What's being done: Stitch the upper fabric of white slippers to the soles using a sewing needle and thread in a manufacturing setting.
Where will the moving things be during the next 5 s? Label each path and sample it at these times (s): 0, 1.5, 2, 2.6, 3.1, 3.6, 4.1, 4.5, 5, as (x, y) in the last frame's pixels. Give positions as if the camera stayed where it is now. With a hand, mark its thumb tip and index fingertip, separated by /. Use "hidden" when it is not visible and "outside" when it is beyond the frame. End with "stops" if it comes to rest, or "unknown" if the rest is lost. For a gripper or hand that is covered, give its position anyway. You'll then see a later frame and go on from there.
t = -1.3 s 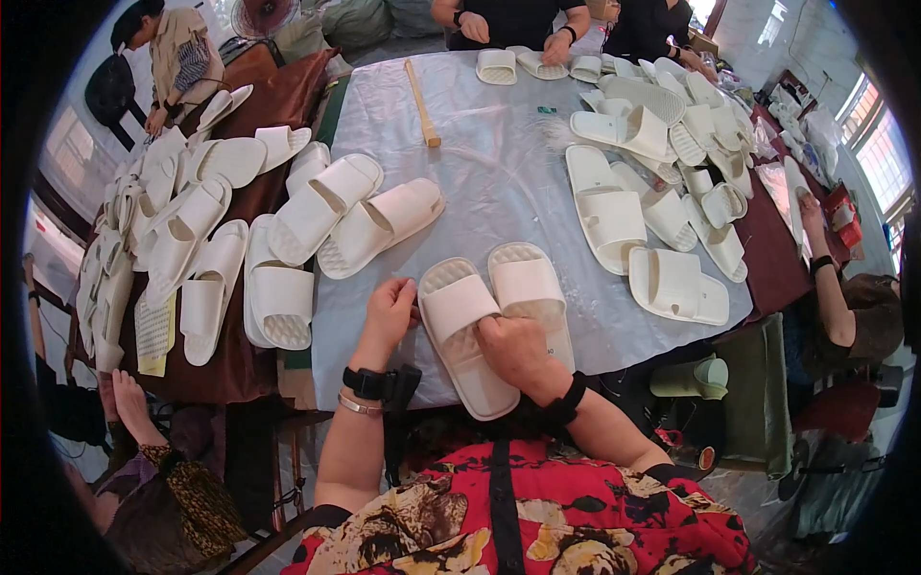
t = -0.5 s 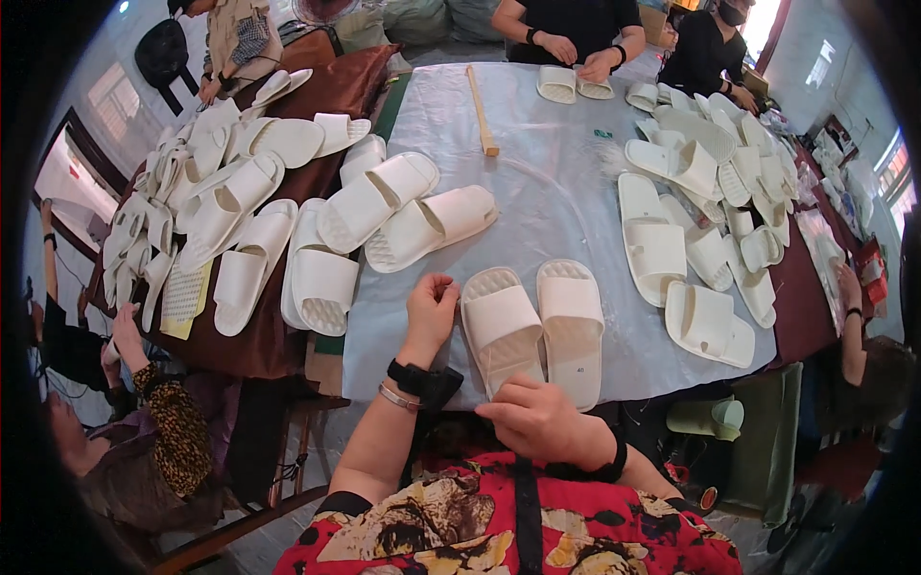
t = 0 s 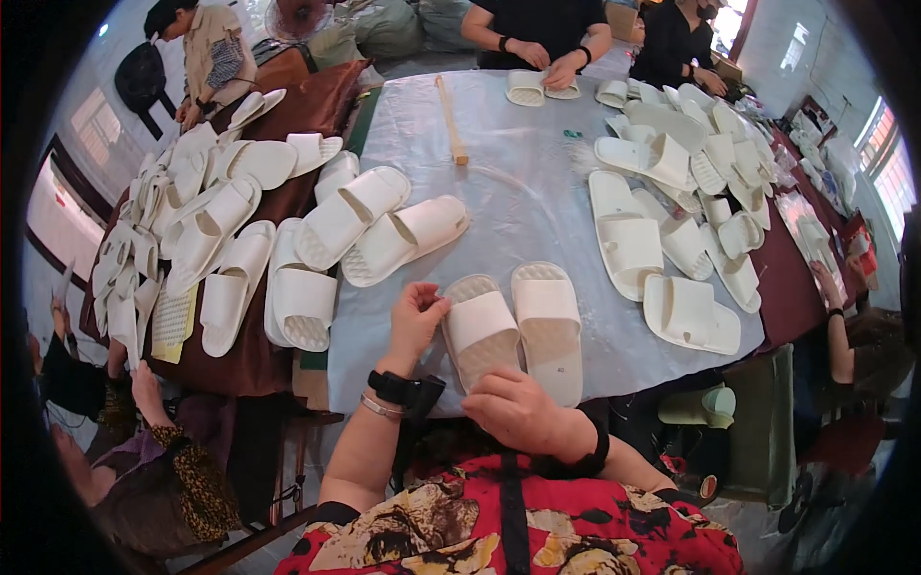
white slipper: (482, 338) (473, 364) stops
needle with thin clear thread: (445, 298) (511, 294) (513, 293) (512, 296) (500, 298) (504, 293) (494, 280) (508, 293) (505, 295)
left hand: (448, 298)/(440, 289) (510, 296)/(505, 293) (512, 297)/(505, 292) (511, 298)/(504, 296) (496, 303)/(492, 299) (503, 294)/(495, 290) (493, 275)/(485, 273) (509, 297)/(505, 298) (497, 291)/(491, 290)
right hand: (479, 414)/(465, 402) (590, 389)/(594, 393) (568, 419)/(577, 427) (529, 347)/(539, 350) (528, 342)/(538, 345) (525, 344)/(535, 347) (530, 334)/(535, 323) (511, 308)/(514, 287) (513, 308)/(519, 308)

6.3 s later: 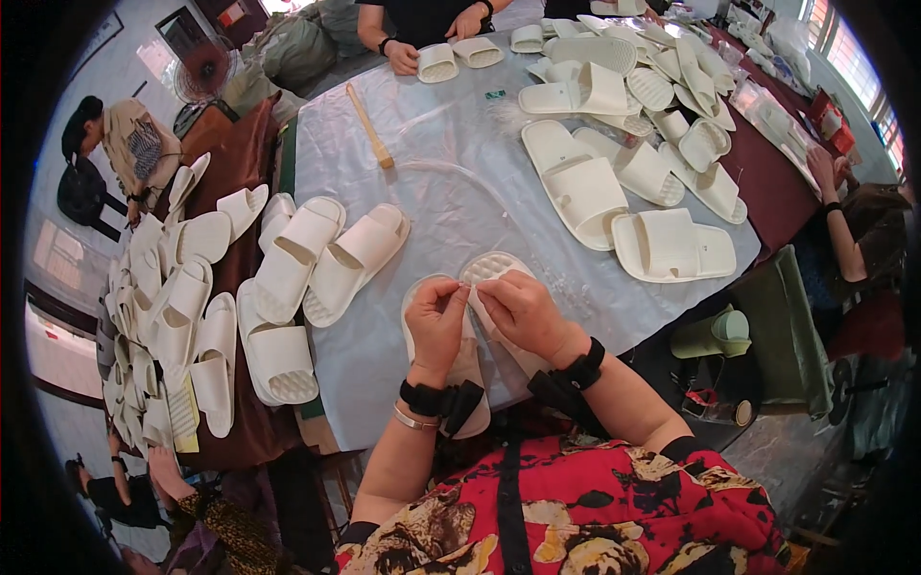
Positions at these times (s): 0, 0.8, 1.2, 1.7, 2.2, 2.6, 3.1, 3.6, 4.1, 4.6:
white slipper: (455, 359) (455, 359) (455, 359) (455, 359) (455, 359) (455, 359) (455, 359) (455, 359) (446, 354) (485, 335)
white slipper: (512, 309) (510, 308) (511, 308) (510, 307) (513, 312) (514, 312) (513, 313) (519, 321) (498, 303) (482, 275)
needle with thin clear thread: (472, 286) (471, 288) (473, 288) (473, 288) (473, 285) (475, 286) (477, 286) (450, 288) hidden hidden
left hand: (464, 289)/(460, 285) (468, 290)/(460, 292) (469, 290)/(462, 292) (468, 293)/(461, 293) (466, 287)/(467, 288) (468, 289)/(472, 293) (472, 290)/(474, 292) (440, 280)/(444, 278) (413, 327)/(406, 311) (396, 334)/(397, 325)
right hand: (484, 298)/(484, 290) (482, 300)/(483, 291) (483, 300)/(485, 294) (483, 298)/(483, 292) (482, 303)/(483, 295) (484, 300)/(487, 297) (484, 302)/(485, 297) (504, 289)/(507, 279) (473, 352)/(483, 312) (486, 311)/(480, 296)

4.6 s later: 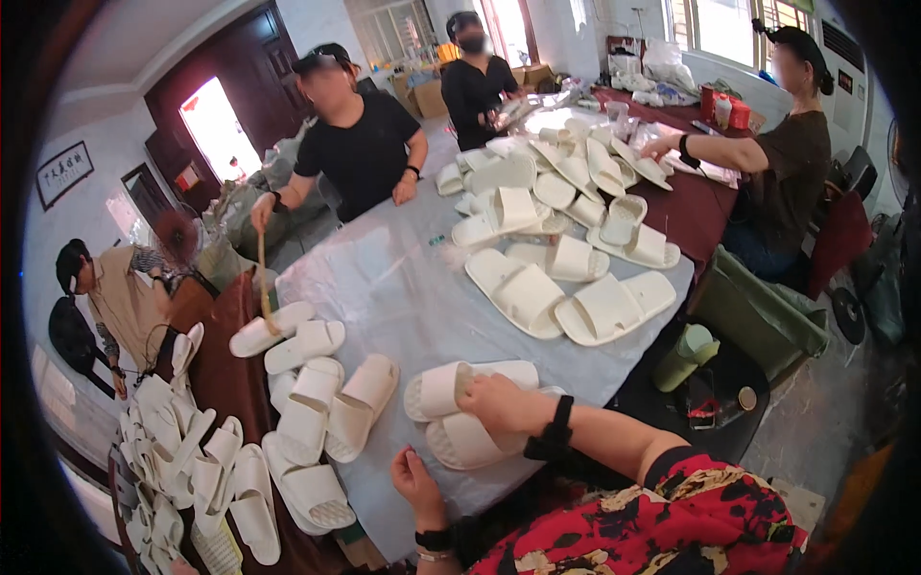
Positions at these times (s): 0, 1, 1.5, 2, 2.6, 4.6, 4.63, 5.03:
white slipper: (357, 417) (357, 417) (357, 417) (358, 397) (432, 421) (448, 449) stops
white slipper: (371, 385) (371, 385) (371, 385) (382, 371) (469, 401) (492, 398) stops
left hand: (412, 456)/(411, 450) (429, 459)/(425, 454) (386, 454)/(380, 452) (335, 418)/(352, 419) (403, 447)/(399, 440) (424, 435)/(392, 423) (429, 433)/(397, 420) (548, 382)/(549, 353)
right hand: (481, 416)/(472, 406) (523, 334)/(517, 321) (512, 432)/(516, 430) (515, 430)/(519, 427) (502, 422)/(495, 400) (556, 378)/(562, 375) (556, 378)/(561, 375) (553, 372)/(556, 368)

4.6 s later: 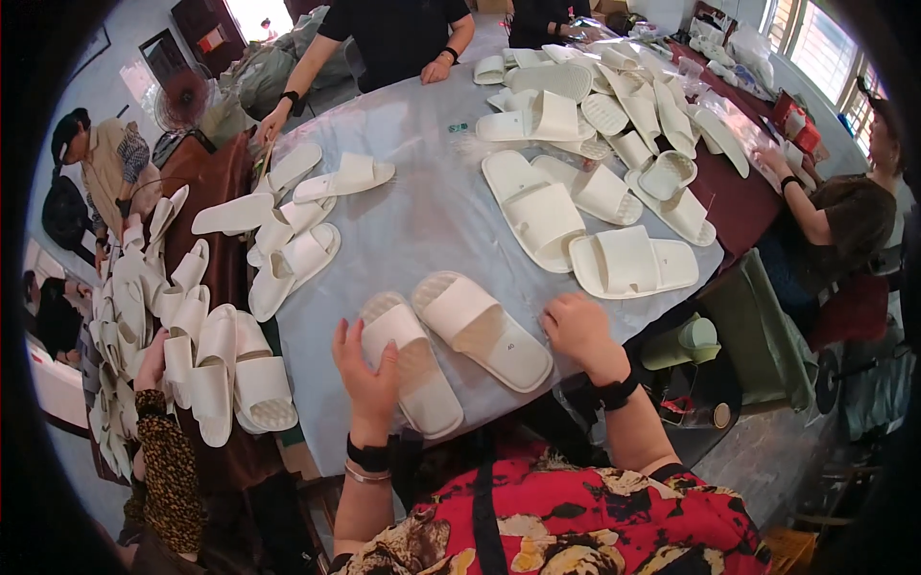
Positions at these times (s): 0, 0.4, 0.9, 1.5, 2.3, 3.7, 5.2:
white slipper: (410, 364) (404, 359) (404, 359) (404, 359) (404, 359) (414, 360) (435, 367)
white slipper: (482, 329) (482, 329) (482, 329) (482, 329) (482, 329) (463, 323) (467, 325)
left hand: (388, 346)/(356, 323) (537, 322)/(548, 290) (535, 304)/(530, 304) (624, 358)/(615, 371) (208, 417)/(249, 473) (354, 320)/(354, 310) (384, 352)/(379, 339)
right hand: (546, 317)/(552, 316) (545, 311)/(549, 307) (545, 315)/(547, 300) (502, 322)/(497, 290) (509, 315)/(506, 292) (493, 377)/(499, 378) (474, 386)/(481, 387)

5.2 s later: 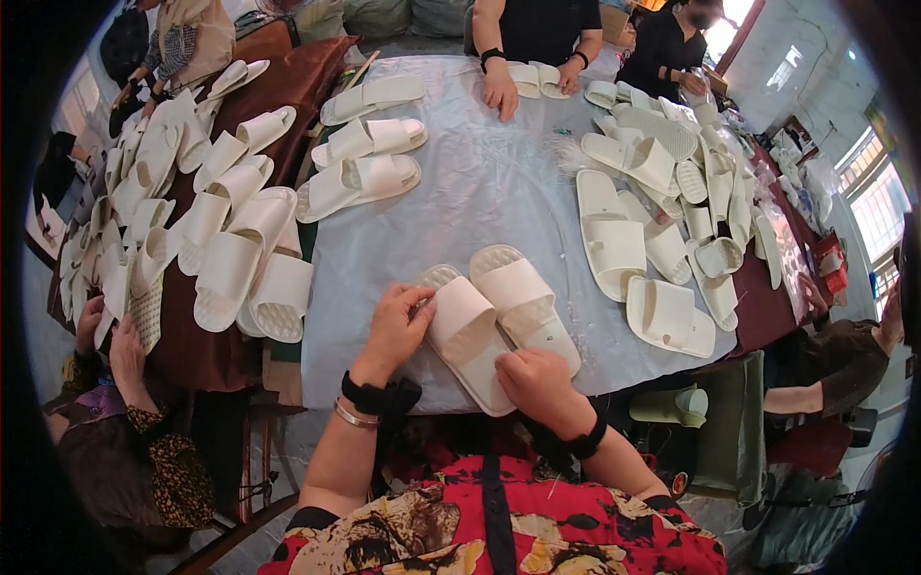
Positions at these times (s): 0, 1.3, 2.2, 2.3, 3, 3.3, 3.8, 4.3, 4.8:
white slipper: (468, 338) (463, 329) (472, 342) (471, 341) (507, 362) stops
needle with thin clear thread: (430, 298) (406, 291) (406, 291) (406, 291) (497, 264) (508, 264) (506, 263) (489, 268) (496, 284)
left hand: (427, 304)/(425, 290) (406, 285)/(398, 296) (406, 289)/(401, 298) (405, 290)/(400, 298) (494, 266)/(489, 263) (502, 269)/(500, 268) (504, 264)/(505, 266) (481, 272)/(482, 264) (488, 288)/(492, 281)
right hand: (504, 369)/(511, 372) (449, 421)/(437, 404) (582, 290)/(592, 276) (587, 288)/(597, 276) (550, 341)/(551, 348) (530, 307)/(532, 311) (528, 304)/(529, 307) (544, 306)/(545, 297) (499, 301)/(499, 283)

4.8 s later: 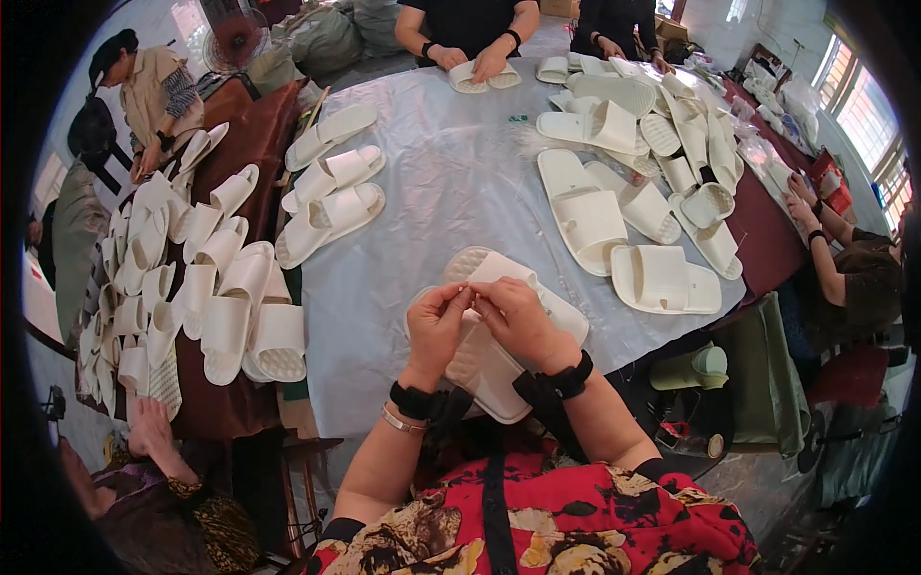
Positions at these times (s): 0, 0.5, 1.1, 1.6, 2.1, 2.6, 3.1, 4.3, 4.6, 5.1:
needle with thin clear thread: (471, 287) (468, 288) (466, 293) (466, 294) (468, 293) (467, 288) (470, 290) (481, 291) (484, 285) (406, 281)
left hand: (465, 294)/(469, 285) (452, 291)/(461, 287) (454, 291)/(466, 300) (456, 293)/(469, 304) (459, 293)/(470, 301) (454, 294)/(468, 289) (457, 295)/(471, 291) (479, 294)/(482, 298) (484, 287)/(483, 292) (400, 276)/(408, 279)
right hand: (477, 304)/(472, 286) (485, 300)/(482, 291) (481, 301)/(478, 293) (482, 300)/(478, 295) (479, 301)/(477, 297) (481, 302)/(479, 297) (482, 302)/(479, 297) (491, 298)/(490, 299) (492, 293)/(490, 293) (555, 332)/(556, 307)

